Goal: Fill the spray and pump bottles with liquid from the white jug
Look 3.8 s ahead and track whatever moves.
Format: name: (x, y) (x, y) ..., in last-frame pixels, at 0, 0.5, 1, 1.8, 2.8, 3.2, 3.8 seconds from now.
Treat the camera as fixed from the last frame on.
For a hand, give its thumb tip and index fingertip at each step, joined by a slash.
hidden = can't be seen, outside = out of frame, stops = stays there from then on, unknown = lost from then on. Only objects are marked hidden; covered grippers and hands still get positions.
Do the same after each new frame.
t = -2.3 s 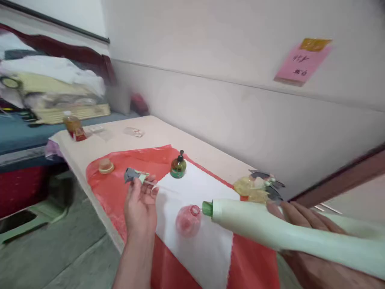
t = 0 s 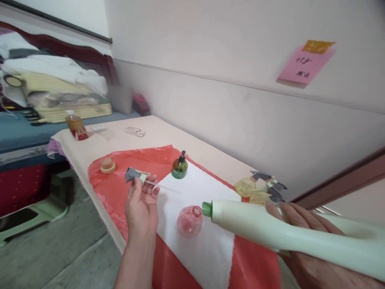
white jug with green spout: (283, 230) (266, 233) (254, 235) (221, 183) stops
pink translucent spray bottle: (190, 222) (190, 222) (190, 222) (190, 222) (209, 217) (209, 226) (200, 220)
gray trigger spray head: (137, 176) (136, 175) (137, 176) (149, 174) (173, 183) (176, 184) (168, 183)
left hand: (137, 177)/(143, 175) (138, 177)/(143, 175) (140, 177)/(144, 176) (156, 177)/(160, 173) (197, 189)/(199, 186) (204, 194)/(204, 190) (192, 189)/(193, 187)

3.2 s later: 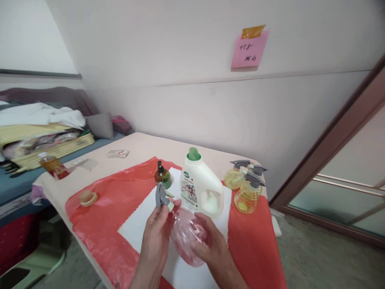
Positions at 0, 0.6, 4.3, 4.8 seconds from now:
pink translucent spray bottle: (189, 235) (183, 231) (252, 225) (252, 225)
gray trigger spray head: (162, 197) (153, 198) (264, 206) (264, 206)
black pump head with white tube: (160, 165) (160, 165) (160, 165) (131, 179)
left hand: (167, 205)/(172, 199) (156, 203)/(161, 199) (173, 174)/(158, 167) (161, 174)/(151, 169)
right hand: (190, 241)/(195, 216) (202, 224)/(187, 224) unknown

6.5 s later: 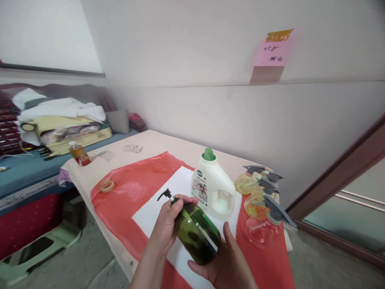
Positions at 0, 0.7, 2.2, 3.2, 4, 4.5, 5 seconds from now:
white jug with green spout: (212, 185) (212, 185) (212, 185) (231, 214) hidden hidden (252, 241)
dark green pump bottle: (197, 234) (196, 233) (180, 232) (175, 233) stops
black pump head with white tube: (168, 196) (165, 195) (158, 195) (137, 189) stops
left hand: (182, 198)/(189, 200) (177, 196)/(184, 201) (165, 192)/(169, 202) (137, 186)/(143, 192) stops
right hand: (220, 222)/(199, 218) (218, 233)/(205, 216) (184, 252)/(190, 218) (211, 219)/(226, 211) unknown

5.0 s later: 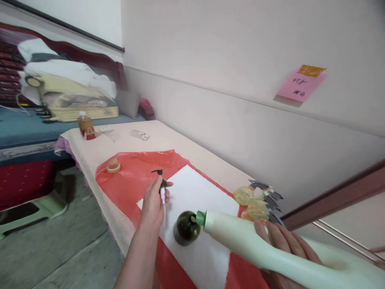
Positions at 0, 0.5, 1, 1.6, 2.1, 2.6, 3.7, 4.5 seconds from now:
white jug with green spout: (271, 249) (270, 247) (270, 245) (273, 246) (278, 246) (281, 245) (286, 244) (287, 241)
right hand: (279, 259)/(259, 229) (278, 258)/(256, 228) (271, 252)/(250, 222) (275, 252)/(257, 223) (276, 251)/(253, 223) (287, 251)/(260, 220) (282, 251)/(260, 221) (280, 245)/(257, 216)

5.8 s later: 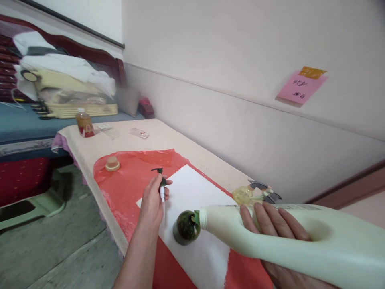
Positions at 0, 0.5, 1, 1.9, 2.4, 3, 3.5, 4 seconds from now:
white jug with green spout: (292, 235) (294, 231) (292, 230) (289, 229) (290, 224) (290, 218) (296, 223) (284, 173)
right hand: (262, 236)/(244, 213) (265, 234)/(236, 210) (259, 233)/(237, 210) (255, 232)/(234, 209) unknown

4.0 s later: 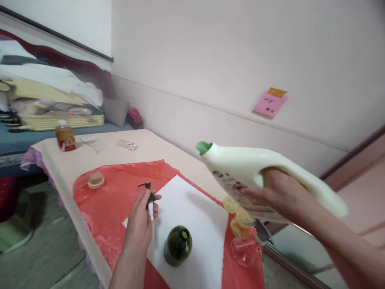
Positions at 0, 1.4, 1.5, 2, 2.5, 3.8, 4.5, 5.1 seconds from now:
white jug with green spout: (262, 183) (210, 198) stops
dark green pump bottle: (178, 245) (191, 238) (198, 234) (226, 242) (226, 238) (230, 237) (229, 242) (227, 242)
black pump head with white tube: (149, 193) (186, 204) (185, 203) (193, 205) (192, 202) (192, 206) stops
left hand: (149, 189)/(153, 192) (194, 208)/(190, 203) (193, 208)/(191, 204) (199, 209)/(195, 206) (201, 209)/(194, 204) (199, 209)/(195, 205) (199, 210)/(193, 205) (197, 209)/(192, 208)
right hand: (243, 185)/(253, 177) (178, 257)/(189, 224) (183, 253)/(195, 223) (214, 242)/(206, 224) (213, 252)/(211, 226) (211, 252)/(217, 228) (222, 236)/(210, 232) (221, 240)/(211, 230)

